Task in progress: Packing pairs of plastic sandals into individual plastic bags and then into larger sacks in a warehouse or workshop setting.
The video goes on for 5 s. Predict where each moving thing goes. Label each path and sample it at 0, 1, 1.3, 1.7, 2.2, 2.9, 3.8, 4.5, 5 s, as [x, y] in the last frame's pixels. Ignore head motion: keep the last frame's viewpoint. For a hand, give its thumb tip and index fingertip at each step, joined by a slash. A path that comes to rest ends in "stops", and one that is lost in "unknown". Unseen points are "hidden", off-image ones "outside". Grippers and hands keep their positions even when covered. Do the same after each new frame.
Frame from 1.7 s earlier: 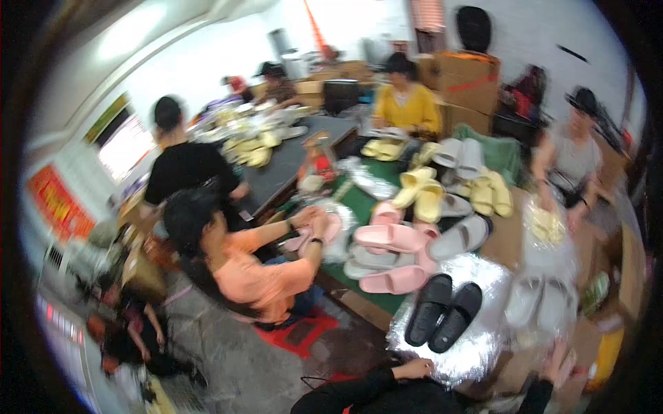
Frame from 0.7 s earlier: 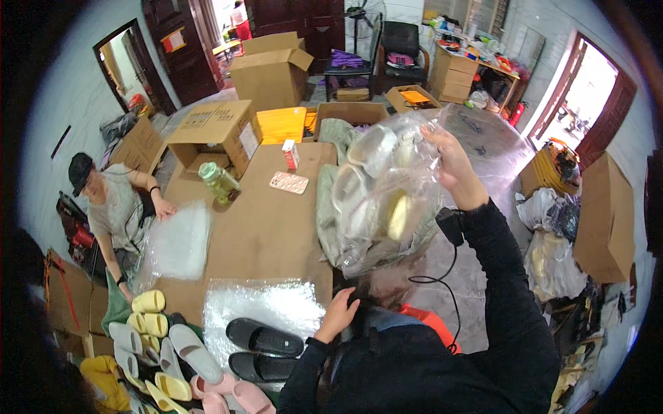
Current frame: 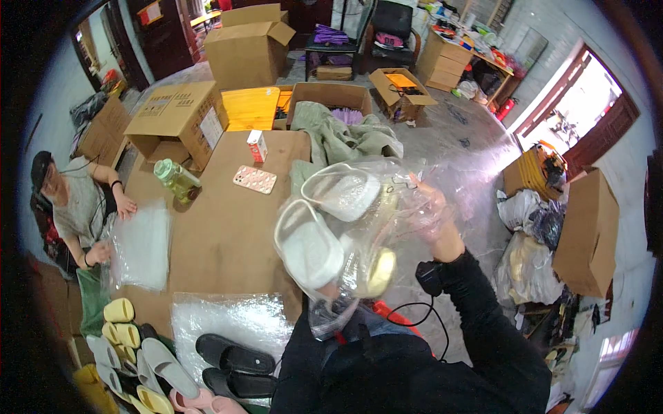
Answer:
bagged grey and yellow sandals: [342, 233] [344, 256] [357, 269] [367, 268] [402, 280] hidden hidden hidden hidden
green woven sack: [311, 191] [336, 222] [349, 235] [370, 231] [425, 249] [492, 295] stops
pair of black sandals: [238, 369] [238, 369] [238, 369] [238, 369] [238, 369] [423, 277] [429, 262] [402, 278] [390, 290]
clear plastic bag: hidden hidden hidden hidden hidden [437, 275] [437, 275] [437, 275] [341, 257]
left hand: [349, 258]/[340, 241] [344, 308]/[353, 301] [351, 317]/[360, 312] [355, 312]/[368, 304] [387, 311]/[396, 300] [397, 335]/[401, 329] [403, 330]/[410, 318] [341, 304]/[340, 284] [337, 309]/[341, 301]
right hand: [413, 202]/[407, 193] [393, 239]/[388, 241] [379, 236]/[378, 233] [379, 263]/[377, 246] [425, 298]/[426, 295] [436, 307]/[432, 294] [435, 261]/[439, 257] [416, 277]/[407, 272] [407, 287]/[396, 286]

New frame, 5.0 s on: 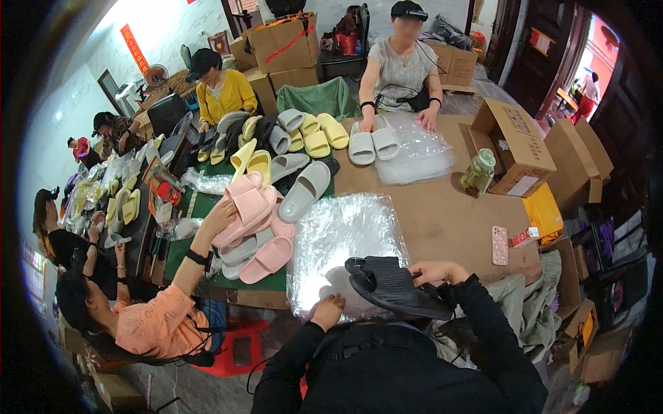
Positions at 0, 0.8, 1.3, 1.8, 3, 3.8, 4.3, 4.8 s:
pair of black sandals: [397, 287] [392, 308] [388, 276] [402, 276] [367, 242] [399, 216] stops
clear plastic bag: [345, 256] [331, 246] [328, 247] [332, 238] [361, 248] [402, 221] stops
pair of pink sandals: [245, 207] [245, 207] [245, 207] [245, 207] [245, 207] [245, 207] [219, 210] [214, 200]
left hand: [340, 307]/[344, 300] [342, 275]/[341, 272] [343, 268]/[342, 262] [348, 259]/[348, 248] [391, 304]/[408, 289] [314, 287]/[311, 267] [253, 224]/[236, 204] [249, 213]/[250, 204]
right hand: [410, 287]/[399, 286] [411, 304]/[398, 306] [393, 288]/[393, 282] [412, 288]/[409, 285] [376, 248]/[378, 240] [422, 247]/[426, 236] [416, 284]/[425, 273] [389, 281]/[394, 271]

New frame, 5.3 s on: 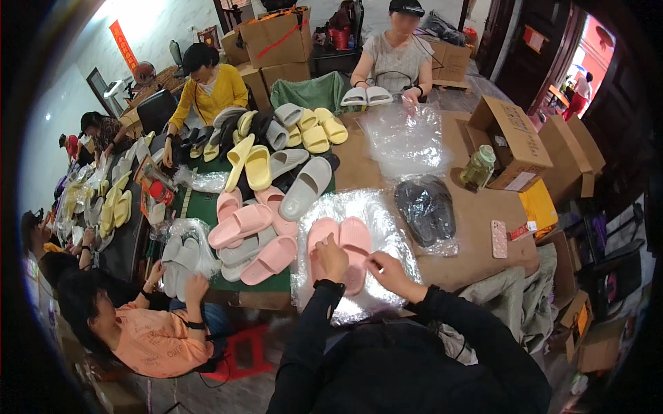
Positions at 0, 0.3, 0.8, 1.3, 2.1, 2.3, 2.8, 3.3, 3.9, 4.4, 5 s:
pair of pink sandals: [339, 254] [368, 264] [368, 264] [368, 264] [368, 264] [368, 264] [368, 264] [368, 264] [368, 264] [341, 259] [346, 235]
left hand: [337, 244]/[331, 232] [325, 227]/[318, 216] [301, 193]/[296, 189] [296, 151]/[310, 149] [392, 205]/[393, 197] [384, 220]/[385, 200] [422, 264]/[413, 240] [428, 263]/[421, 260] [422, 269]/[419, 273] [375, 304]/[379, 302] [347, 315]/[351, 307]
right hand: [367, 265]/[369, 262] [324, 317]/[331, 306] [315, 328]/[323, 322] [337, 317]/[332, 298] [336, 299]/[328, 271] [350, 259]/[343, 234] [350, 233]/[349, 228] [375, 219]/[375, 219] [369, 203]/[370, 201] [344, 255]/[350, 260] [350, 253]/[352, 249]

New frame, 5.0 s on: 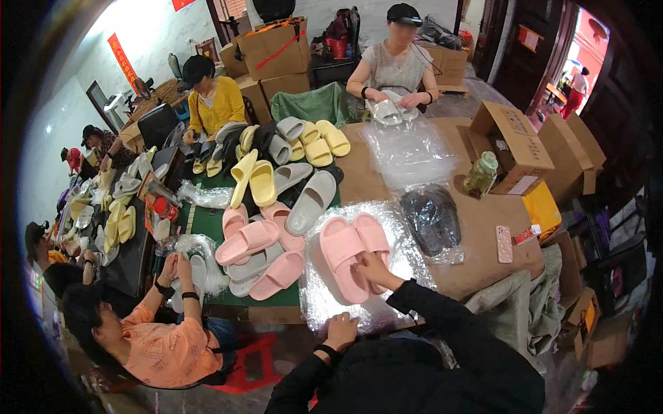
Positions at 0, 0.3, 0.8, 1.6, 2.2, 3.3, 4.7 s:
pair of pink sandals: [354, 255] [397, 273] [432, 318] [442, 320] [422, 315] [443, 308] [412, 327]
clear plastic bag: [365, 269] [365, 269] [365, 269] [362, 266] [360, 264] [367, 255] [353, 260]
left hand: [356, 327]/[359, 319] [378, 325]/[384, 306] [357, 308]/[358, 300] [359, 309]/[358, 305] [354, 296]/[348, 293] [366, 264]/[363, 263] [361, 284]/[361, 276]
right hand: [357, 266]/[359, 261] [402, 273]/[399, 265] [425, 316]/[416, 314] [428, 311]/[417, 310] [413, 307]/[400, 307] [422, 308]/[410, 305] [421, 294]/[415, 297]

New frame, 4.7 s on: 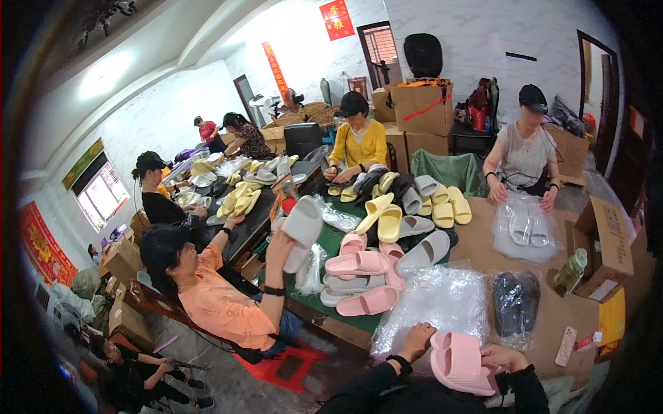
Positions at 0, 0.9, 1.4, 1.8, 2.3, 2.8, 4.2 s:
pair of pink sandals: [462, 362] [467, 338] [464, 308] [464, 304] [457, 319] [453, 323] [533, 295]
clear plastic bag: [437, 310] [445, 318] [450, 314] [453, 313] [450, 322] [451, 331] [527, 309]
left hand: [432, 337]/[435, 330] [453, 333]/[461, 324] [447, 335]/[444, 315] [431, 350]/[434, 339] [430, 353]/[437, 343] [437, 362]/[449, 351] [390, 306]/[391, 295]
right hand: [476, 363]/[471, 364] [466, 346]/[468, 343] [460, 326]/[463, 319] [453, 309]/[452, 302] [444, 336]/[452, 307] [462, 341]/[452, 328] [464, 338]/[464, 326]

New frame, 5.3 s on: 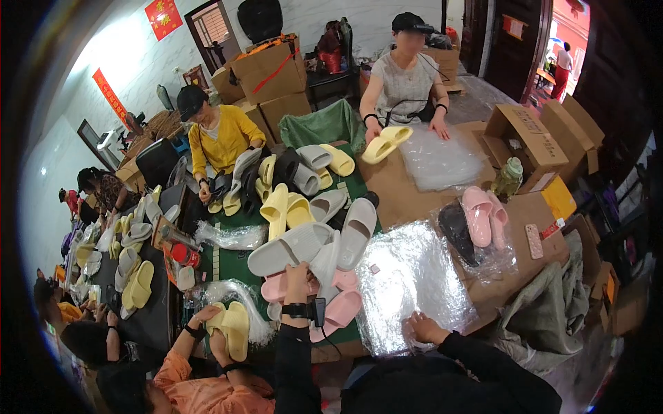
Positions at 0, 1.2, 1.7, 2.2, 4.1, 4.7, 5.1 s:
pair of grey sandals: [306, 257] [433, 295] [435, 292] [477, 297] stops
left hand: [301, 269]/[289, 264] [402, 310]/[417, 314] [420, 317]/[420, 312] [427, 343]/[425, 342] [453, 338]/[454, 335] [453, 341]/[448, 340] [431, 346]/[433, 350]
right hand: [408, 334]/[406, 319] [443, 303]/[439, 290] [438, 280]/[440, 264] [428, 302]/[423, 288] [463, 331]/[467, 325] [467, 314]/[468, 310] [465, 311]/[465, 308]

